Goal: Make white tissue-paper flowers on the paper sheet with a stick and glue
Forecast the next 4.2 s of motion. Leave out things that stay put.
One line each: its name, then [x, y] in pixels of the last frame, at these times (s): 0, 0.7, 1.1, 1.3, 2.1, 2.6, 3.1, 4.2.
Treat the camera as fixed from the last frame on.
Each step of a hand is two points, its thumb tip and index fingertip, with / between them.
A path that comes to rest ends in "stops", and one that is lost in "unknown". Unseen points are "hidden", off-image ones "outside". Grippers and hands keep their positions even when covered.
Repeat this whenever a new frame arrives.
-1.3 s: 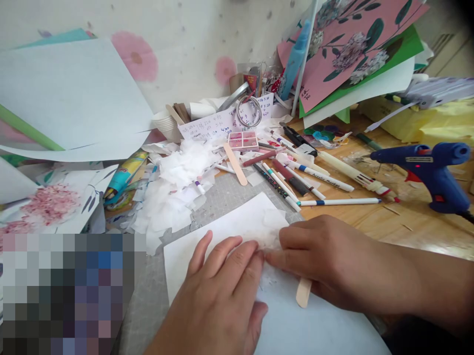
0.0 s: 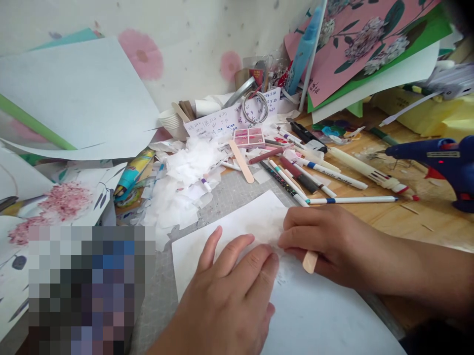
pointed wooden craft stick: [311, 259] [307, 253] [314, 268] [303, 266] [312, 265] [295, 254] [313, 258] [294, 204]
left hand: [277, 297]/[281, 260] [261, 292]/[277, 266] [265, 292]/[277, 265] [265, 291]/[275, 262] [266, 287]/[279, 270] [267, 289]/[280, 271] [261, 293]/[275, 268] [252, 287]/[276, 270]
right hand: [293, 248]/[284, 255] [294, 247]/[276, 247] [299, 255]/[284, 260] [295, 253]/[277, 258] [298, 253]/[282, 258] [294, 248]/[266, 250] [302, 250]/[285, 255] [291, 210]/[274, 199]

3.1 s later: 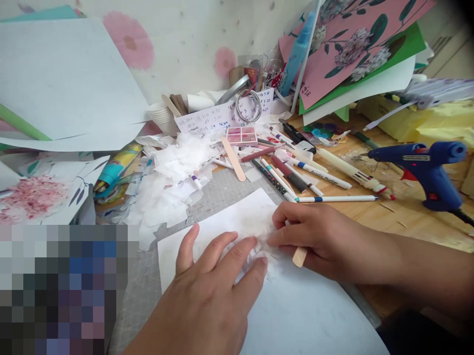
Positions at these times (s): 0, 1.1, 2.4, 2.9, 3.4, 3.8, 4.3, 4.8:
pointed wooden craft stick: [301, 254] [284, 202] [316, 258] [275, 236] [275, 227] [351, 197] [300, 228] [287, 231]
left hand: [249, 292]/[264, 266] [241, 285]/[265, 267] [254, 289]/[268, 265] stops
right hand: [290, 248]/[274, 253] [281, 209]/[265, 198] [290, 235]/[273, 244] [269, 245]/[260, 245] [270, 239]/[286, 244] [321, 186]/[301, 216] [276, 241]/[278, 252] [266, 240]/[270, 253]

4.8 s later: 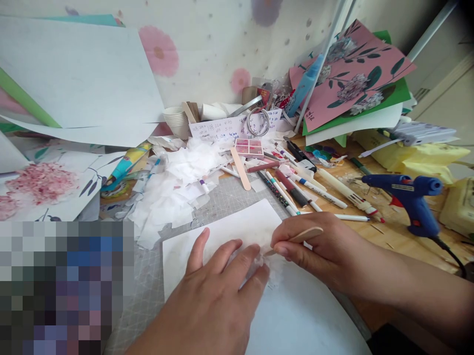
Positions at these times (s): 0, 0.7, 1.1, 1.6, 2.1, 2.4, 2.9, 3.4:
pointed wooden craft stick: [294, 241] [289, 239] [302, 239] [301, 226] [308, 233] [305, 229] [318, 230] [333, 233]
left hand: [256, 294]/[269, 273] [240, 294]/[269, 282] [240, 296]/[271, 291] [243, 295]/[269, 277] [237, 290]/[267, 265] [238, 288]/[263, 278] [238, 285]/[257, 283] outside
right hand: [275, 247]/[276, 260] [273, 243]/[282, 263] [286, 238]/[300, 270] [282, 225]/[288, 245] [295, 227]/[298, 248] [290, 224]/[294, 244] [300, 227]/[302, 243] [328, 242]/[328, 251]

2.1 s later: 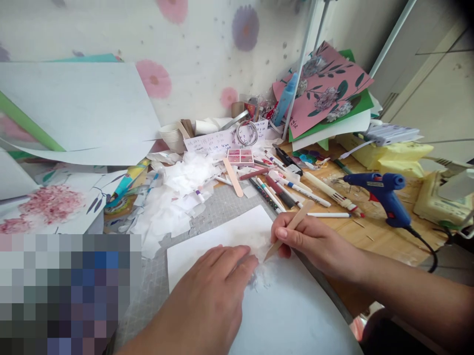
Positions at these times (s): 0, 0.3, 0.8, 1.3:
pointed wooden craft stick: [288, 230] [286, 227] [297, 227] [311, 229]
left hand: [231, 287]/[258, 263] [232, 285]/[255, 274] [232, 281]/[249, 279] outside
right hand: [276, 226]/[282, 244] [273, 223]/[279, 242] [280, 225]/[286, 240] [306, 237]/[309, 245]

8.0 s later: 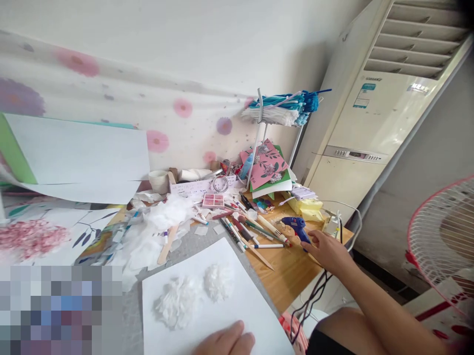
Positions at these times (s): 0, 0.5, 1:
blue hot glue gun: [298, 227] [310, 220] [323, 227]
white paper sheet: [209, 313] [218, 322] [233, 336]
smaller white tissue-paper flower: [219, 281] [219, 277] [218, 271]
right hand: [303, 240]/[306, 239] [306, 228]/[311, 236] [311, 235]/[313, 234]

